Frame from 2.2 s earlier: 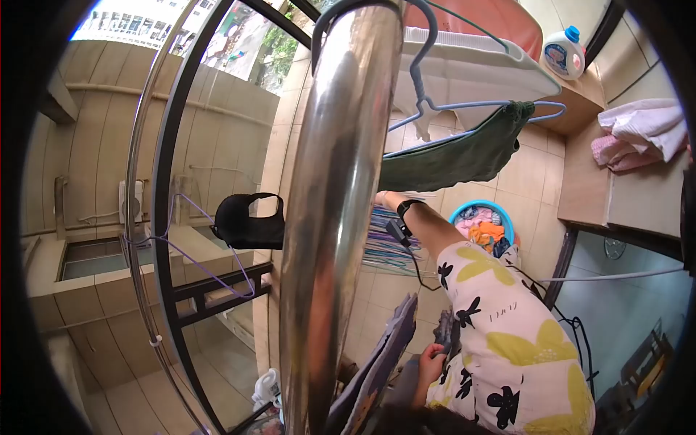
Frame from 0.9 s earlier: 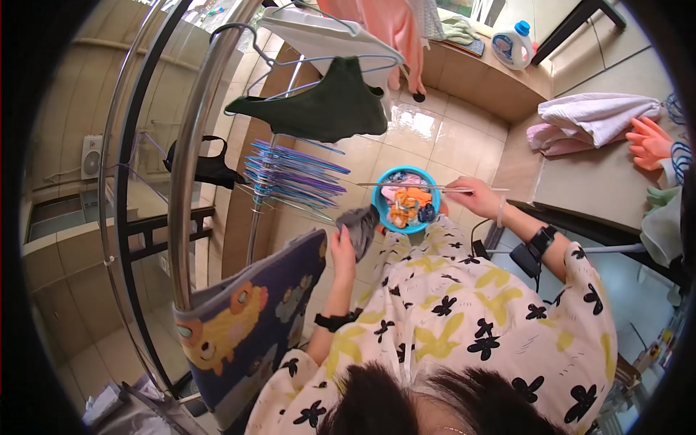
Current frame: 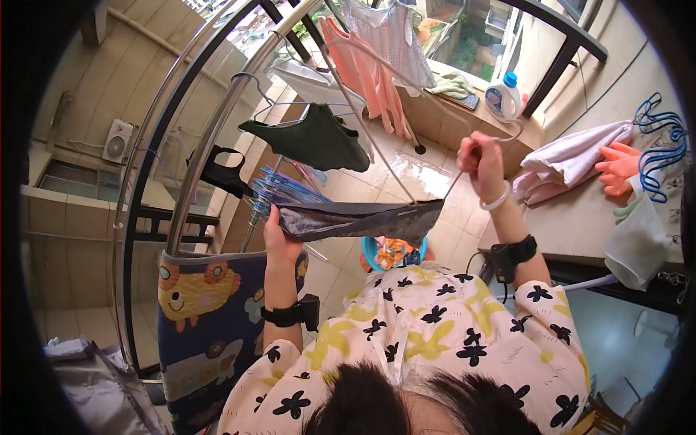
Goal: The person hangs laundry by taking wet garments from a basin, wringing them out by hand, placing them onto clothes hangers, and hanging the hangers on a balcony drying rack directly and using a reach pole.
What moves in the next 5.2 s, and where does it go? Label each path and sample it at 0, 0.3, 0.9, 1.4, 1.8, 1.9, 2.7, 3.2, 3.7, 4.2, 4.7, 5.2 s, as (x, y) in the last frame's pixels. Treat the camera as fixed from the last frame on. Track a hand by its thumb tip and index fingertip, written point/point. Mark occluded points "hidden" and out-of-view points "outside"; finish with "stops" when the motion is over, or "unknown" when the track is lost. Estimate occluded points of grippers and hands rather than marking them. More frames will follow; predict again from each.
gray patterned underwear: (359, 220) (365, 197) (376, 196) (376, 219) (346, 223) (319, 213) (216, 140) (212, 126) stops
beige clothes hanger: (411, 122) (477, 79) (409, 169) (361, 196) (329, 191) (316, 174) hidden hidden hidden hidden hidden (182, 108)
orange and cream cartoon cloth: (389, 253) (389, 253) (389, 253) (389, 253) (389, 253) (389, 253) (389, 253) (389, 253) (389, 253) (389, 248) (373, 257) (400, 242)
left hand: (273, 203)/(291, 194) (271, 189)/(288, 181) (283, 175)/(294, 174) (311, 221)/(306, 225) (275, 214)/(264, 216) (266, 215)/(245, 217) (289, 296)/(300, 290) (256, 269)/(259, 260) (260, 287)/(264, 279) (340, 291)/(352, 291) (371, 283)/(361, 281) (373, 254)/(369, 242)
right hand: (476, 135)/(468, 158) (539, 83)/(529, 115) (397, 168)/(418, 178) (340, 201)/(352, 202) (340, 208)/(329, 210) (298, 196)/(283, 195) (193, 130)/(194, 120) (388, 202)/(384, 199) (421, 220)/(419, 220) (396, 249)/(399, 240) (372, 261)/(372, 263) (424, 238)/(422, 234)

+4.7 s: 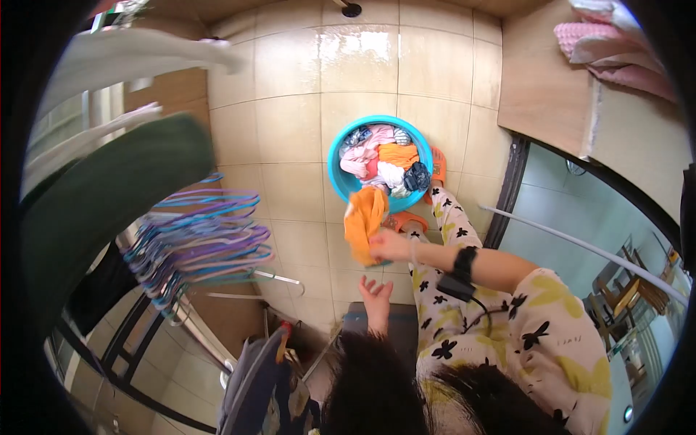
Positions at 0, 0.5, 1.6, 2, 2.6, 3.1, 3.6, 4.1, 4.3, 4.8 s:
orange and cream cartoon cloth: (367, 223) (436, 273) outside outside (160, 338) hidden hidden hidden hidden hidden
left hand: (386, 282)/(368, 276) (392, 367)/(366, 339) outside outside unknown
right hand: (371, 253)/(373, 255) (539, 357)/(523, 314) unknown

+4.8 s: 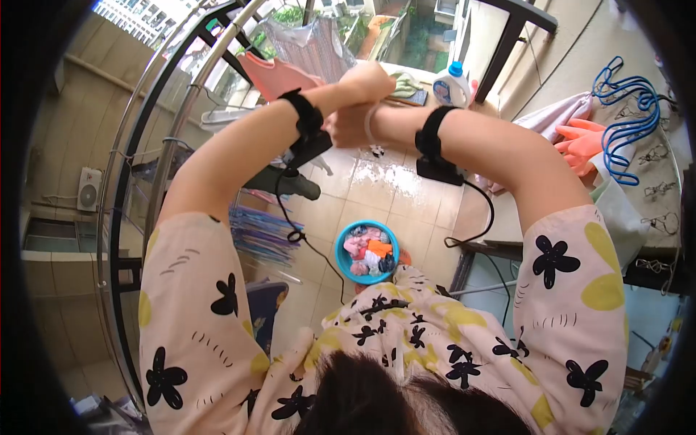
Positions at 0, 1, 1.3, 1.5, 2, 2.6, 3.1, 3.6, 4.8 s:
orange and cream cartoon cloth: (347, 194) (349, 165) (352, 190) (338, 207) (334, 230) (316, 280) (295, 326) (286, 349) (279, 306)
left hand: (390, 82)/(377, 86) (347, 117)/(366, 132) (314, 177)/(330, 163) (280, 199)/(278, 173) (213, 245)/(214, 237) (299, 295)/(303, 284) (298, 323)/(300, 318) (256, 329)/(259, 325) (276, 291)/(289, 288)
right hand: (346, 133)/(344, 127) (356, 181)/(344, 171) (385, 150)/(369, 151) (383, 160)/(366, 171) (473, 156)/(453, 157) (308, 268)/(304, 261) (257, 290)/(258, 293) (269, 221)/(270, 220) (432, 232)/(430, 232)

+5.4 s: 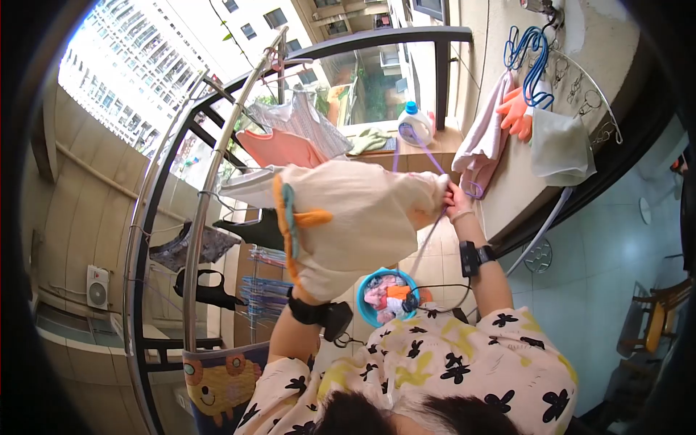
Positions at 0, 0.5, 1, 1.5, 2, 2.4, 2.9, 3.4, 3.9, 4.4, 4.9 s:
orange and cream cartoon cloth: (353, 223) (323, 215) (371, 218) (381, 223) (366, 239) (357, 251) (381, 226) (379, 260) (294, 263) (305, 274) (305, 274)
purple clothes hanger: (435, 185) (405, 156) (316, 172) (344, 175) (370, 180) (332, 136) (334, 159) (330, 218) (242, 237) hidden hidden
left hand: (318, 214)/(332, 206) (319, 227)/(331, 228) (310, 255)/(323, 254) (306, 218)/(303, 222) (297, 240)/(296, 246) (264, 250)/(281, 262) (265, 274)/(282, 279) (244, 278)/(256, 287) (290, 304)/(290, 302) (366, 314)/(369, 318) (388, 332)/(390, 335)
right hand: (446, 180)/(443, 183) (409, 161)/(406, 163) (322, 143)/(328, 149) (352, 146)/(355, 149) (370, 147)/(366, 143) (391, 170)/(389, 177) (436, 122)/(445, 130) (426, 203)/(434, 213) (290, 251)/(304, 250) (386, 246)/(386, 250) (407, 301)/(404, 296)

